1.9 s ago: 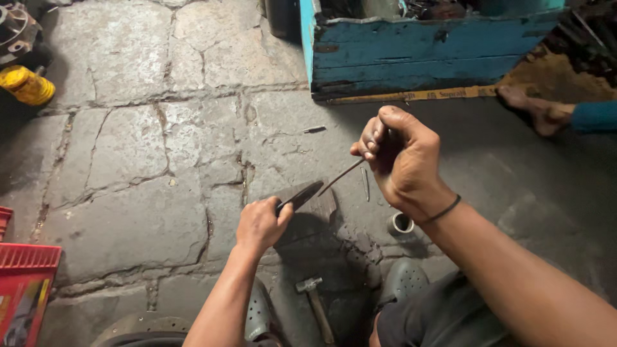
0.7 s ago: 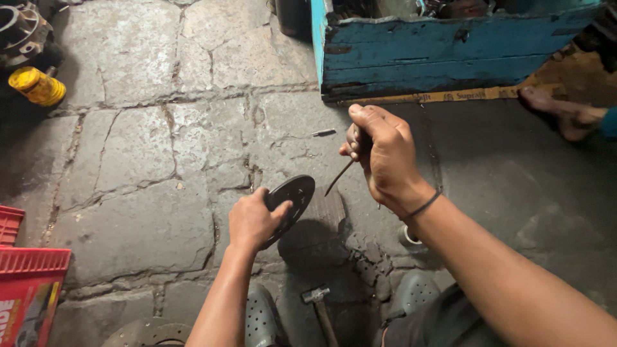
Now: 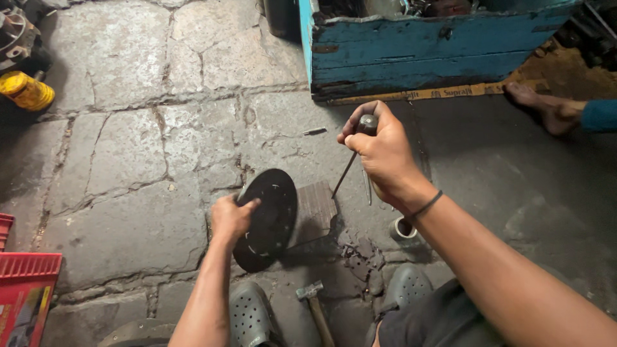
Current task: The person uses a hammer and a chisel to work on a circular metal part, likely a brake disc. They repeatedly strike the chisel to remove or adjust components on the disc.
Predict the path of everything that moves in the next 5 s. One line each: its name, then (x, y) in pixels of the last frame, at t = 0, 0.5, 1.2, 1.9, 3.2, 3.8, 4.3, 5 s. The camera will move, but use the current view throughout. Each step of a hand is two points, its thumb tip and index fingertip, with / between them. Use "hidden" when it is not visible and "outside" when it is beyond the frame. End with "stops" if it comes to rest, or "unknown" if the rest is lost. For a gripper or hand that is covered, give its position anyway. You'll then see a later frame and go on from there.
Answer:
round metal clutch disc: (266, 219) (291, 235) (289, 214) (289, 214) (278, 189) (276, 203) (287, 200) (268, 225)
green-handled screwdriver (chisel): (354, 155) (343, 159) (341, 185) (386, 173) (360, 171) (337, 150) (320, 147) (340, 155)
left hand: (259, 200)/(243, 196) (252, 215)/(245, 233) (236, 216)/(246, 224) (246, 233)/(249, 237) (261, 203)/(249, 200) (255, 191)/(248, 183) (266, 194)/(260, 184) (233, 220)/(238, 228)
right hand: (347, 138)/(354, 121) (328, 172)/(325, 152) (338, 176)/(360, 165) (387, 155)/(396, 155) (354, 159)/(365, 155) (337, 133)/(346, 130) (324, 122)/(336, 122) (348, 135)/(352, 135)

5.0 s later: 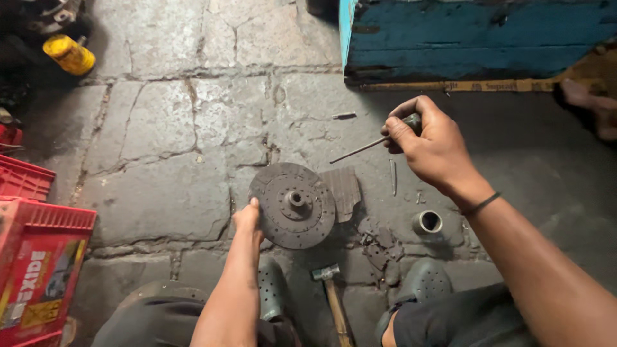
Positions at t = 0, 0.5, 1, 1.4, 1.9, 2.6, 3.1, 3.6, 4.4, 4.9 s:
round metal clutch disc: (292, 205) (318, 189) stops
green-handled screwdriver (chisel): (380, 141) (362, 171) (321, 208) (314, 220) (320, 216) (323, 206) (320, 203) (320, 204) (327, 202) (336, 197)
wooden-handled hammer: (335, 306) (335, 306) (335, 306) (335, 306) (322, 287) (340, 261) (327, 253) (327, 258) (369, 269) (383, 237)
left hand: (255, 197)/(259, 205) (301, 222)/(300, 229) (339, 216)/(332, 194) (329, 228)/(334, 218) (359, 227)/(344, 212) (353, 215)/(344, 195) (352, 222)/(348, 208) (354, 207)/(347, 199) (368, 207)/(351, 198) (376, 204)/(369, 190)
right hand: (391, 120)/(395, 120) (374, 164)/(374, 162) (333, 211)/(335, 198) (358, 243)/(354, 250) (326, 307)/(341, 294) (374, 231)/(388, 230) (357, 258)/(369, 247) (358, 251)/(371, 240) (372, 252)/(384, 242) (372, 235)/(385, 237)

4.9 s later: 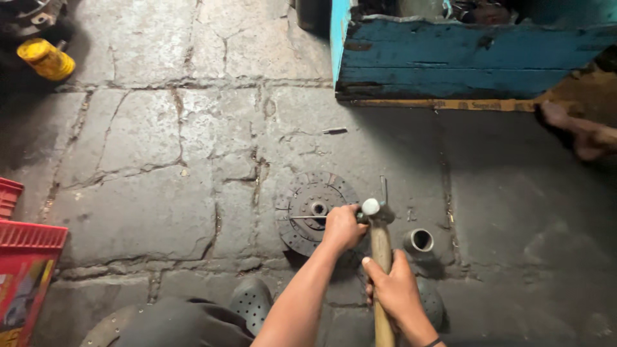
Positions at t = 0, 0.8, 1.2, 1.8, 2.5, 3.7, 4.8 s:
green-handled screwdriver (chisel): (328, 217) (317, 214) (298, 222) (297, 223) (275, 209) (281, 214) (316, 223)
wooden-handled hammer: (382, 270) (390, 253) (363, 272) (377, 267) (372, 256) (420, 274) (402, 307)
left hand: (367, 225)/(361, 210) (353, 219)/(349, 211) (334, 222)/(326, 217) (331, 230)/(330, 216) (309, 216)/(308, 217) (306, 226)/(308, 215) (356, 245)/(353, 236)
right hand: (365, 258)/(377, 260) (383, 235)/(395, 239) (348, 259)/(359, 258) (365, 247)/(374, 250) (360, 249)/(369, 252) (404, 237)/(404, 247) (399, 235)/(389, 241)

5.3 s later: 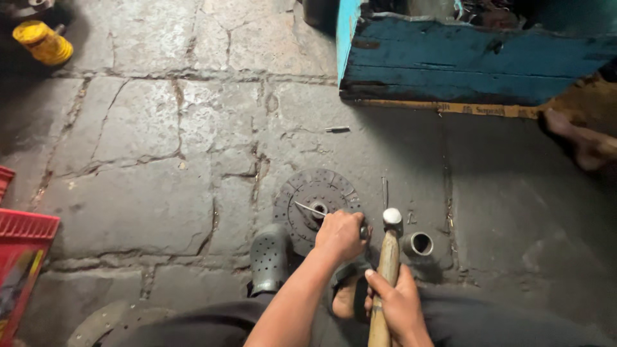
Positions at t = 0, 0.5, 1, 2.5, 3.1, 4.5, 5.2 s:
green-handled screwdriver (chisel): (332, 218) (329, 211) (327, 213) (327, 214) (322, 215) stops
wooden-handled hammer: (386, 280) (382, 276) (358, 283) (372, 274) (383, 272) (387, 261) (366, 265)
left hand: (369, 233)/(358, 227) (365, 234)/(357, 225) (354, 235)/(353, 229) (356, 225)/(354, 229) (354, 222)/(352, 227) stops
right hand: (369, 270)/(379, 271) (367, 267)/(376, 267) (346, 274)/(361, 276) (365, 256)/(368, 264) (387, 245)/(384, 254) (393, 239)/(385, 249) (370, 238)/(367, 251)

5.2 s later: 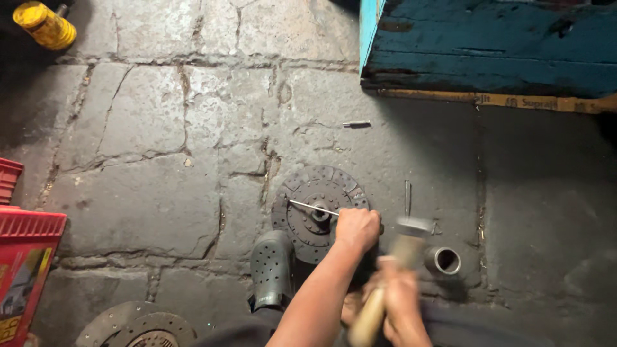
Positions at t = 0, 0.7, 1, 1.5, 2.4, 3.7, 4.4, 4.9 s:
green-handled screwdriver (chisel): (335, 214) (291, 218) (308, 213) (332, 212) (319, 214) stops
wooden-handled hammer: (389, 282) (358, 278) (390, 279) (400, 279) (412, 288) (377, 275) (434, 284) (412, 279)
left hand: (374, 224)/(368, 225) (333, 213)/(323, 213) (361, 213)/(346, 214) (382, 214)/(369, 217) (358, 215)/(344, 220) (356, 224)/(351, 213) (352, 220)/(348, 215) (352, 220)/(349, 215)
right hand: (394, 252)/(390, 265) (353, 260)/(353, 270) (391, 252)/(388, 261) (399, 256)/(396, 264) (382, 274)/(407, 263) (368, 260)/(376, 266) (402, 272)/(420, 272) (385, 260)/(391, 264)

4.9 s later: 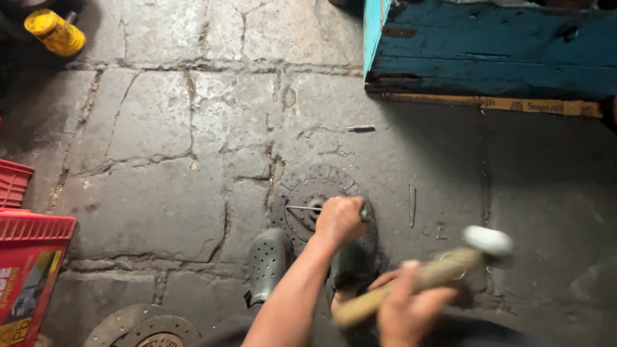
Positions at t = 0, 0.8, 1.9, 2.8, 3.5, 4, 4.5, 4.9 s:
green-handled screwdriver (chisel): (327, 210) (324, 210) (324, 204) (326, 203) (323, 203) (319, 201) (319, 211) (319, 198)
wooden-handled hammer: (422, 279) (406, 268) (399, 265) (432, 268) (377, 258) (382, 256) (377, 264) (405, 213)
left hand: (361, 218)/(358, 213) (357, 216)/(356, 210) (360, 213)/(357, 209) (363, 203)/(361, 202) (357, 206)/(357, 205) (355, 203)/(354, 203) (354, 204)/(354, 207) (365, 194)/(352, 200)
right hand: (395, 259)/(401, 263) (395, 252)/(396, 263) (390, 244)/(391, 256) (432, 237)/(432, 248) (364, 232)/(368, 239) (372, 226)/(373, 237) (367, 228)/(368, 237) (396, 197)/(396, 205)

